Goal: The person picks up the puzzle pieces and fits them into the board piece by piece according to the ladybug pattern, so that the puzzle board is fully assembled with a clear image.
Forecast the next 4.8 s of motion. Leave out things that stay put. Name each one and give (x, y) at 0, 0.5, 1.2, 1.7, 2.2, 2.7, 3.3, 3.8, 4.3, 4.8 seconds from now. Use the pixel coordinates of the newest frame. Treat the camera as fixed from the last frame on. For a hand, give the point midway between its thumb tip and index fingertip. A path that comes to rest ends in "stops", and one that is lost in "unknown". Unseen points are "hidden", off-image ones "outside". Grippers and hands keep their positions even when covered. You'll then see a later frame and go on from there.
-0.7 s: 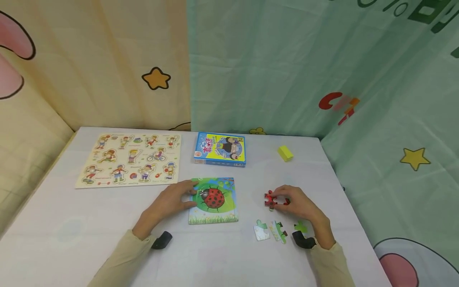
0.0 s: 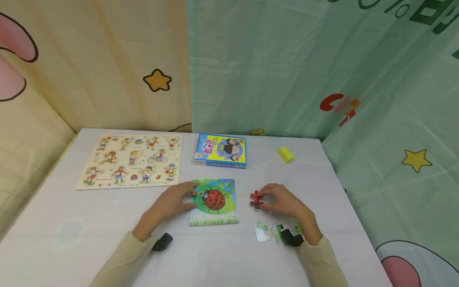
red ladybug-body puzzle piece: (256, 199) (245, 196) (232, 194) (215, 198) stops
left hand: (195, 197) (195, 197) (195, 197) (195, 197) (195, 199) (198, 202) (199, 203) (200, 204) (203, 204) (204, 204)
right hand: (257, 204) (246, 200) (231, 198) (218, 202) (214, 204) (214, 204) (214, 205) (214, 205) (215, 204) (223, 198)

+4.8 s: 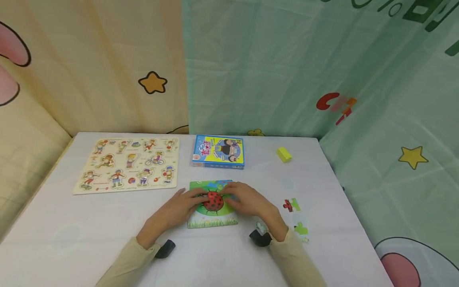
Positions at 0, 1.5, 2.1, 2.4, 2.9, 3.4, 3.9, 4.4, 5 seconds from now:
red and green puzzle piece: (292, 205) (291, 206) (284, 201) (274, 199) (255, 198) (238, 199) (227, 202) stops
right hand: (221, 199) (294, 207) (287, 206) (278, 204) (259, 203) (241, 204) (230, 206) (227, 206) (226, 206)

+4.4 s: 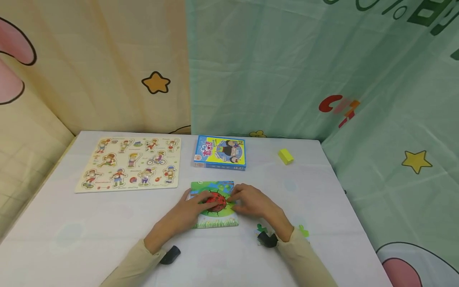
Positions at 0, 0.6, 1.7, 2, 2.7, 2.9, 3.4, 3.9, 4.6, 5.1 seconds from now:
pale corner puzzle piece with green tab: (260, 230) (260, 230) (260, 230) (263, 235) (261, 232) (258, 230) (244, 223) (229, 220) (207, 216) (201, 215)
left hand: (205, 208) (207, 206) (198, 201) stops
right hand: (228, 207) (227, 207) (252, 227) (260, 234) (261, 236) (258, 234) (245, 230) (229, 225) (208, 220) (201, 219)

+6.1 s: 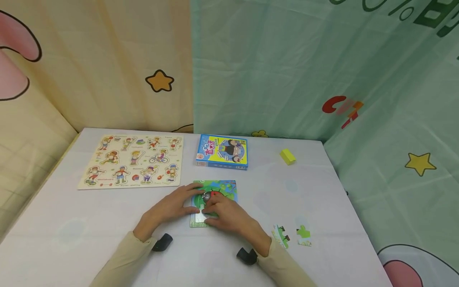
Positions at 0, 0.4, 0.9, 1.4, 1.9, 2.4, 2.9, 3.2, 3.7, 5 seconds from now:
grass edge puzzle piece with dark marks: (281, 235) (281, 235) (281, 235) (281, 235) (281, 235) (281, 235) (281, 235) (282, 235) (282, 235) (249, 219)
right hand: (202, 219) (202, 220) (202, 220) (202, 221) (216, 218) (247, 228) (268, 235) (276, 237) (281, 238) (248, 221)

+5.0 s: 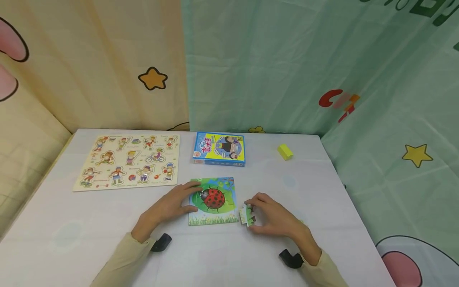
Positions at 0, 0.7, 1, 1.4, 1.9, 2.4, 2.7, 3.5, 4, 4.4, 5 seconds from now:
grass edge puzzle piece with dark marks: (247, 216) (220, 212) (215, 212) (212, 214) (217, 212) (217, 210) (214, 211) (213, 213) stops
right hand: (246, 218) (220, 214) (215, 215) (211, 216) (215, 214) (217, 211) (216, 211) (211, 215) stops

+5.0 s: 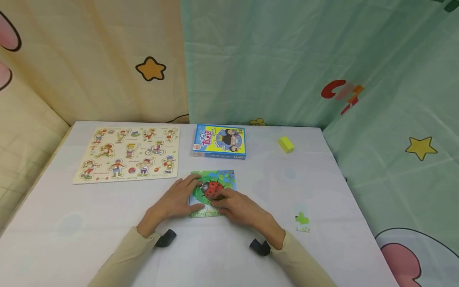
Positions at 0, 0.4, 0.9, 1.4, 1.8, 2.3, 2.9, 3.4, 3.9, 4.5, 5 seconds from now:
lime green and white corner puzzle piece: (302, 222) (302, 222) (302, 222) (302, 222) (302, 222) (303, 223) (287, 214) (246, 202) (231, 204) (228, 206) (227, 206)
right hand: (212, 210) (213, 208) (214, 210) (262, 211) (295, 224) (303, 225) (285, 217) (247, 209) (232, 208) (226, 210) (225, 208)

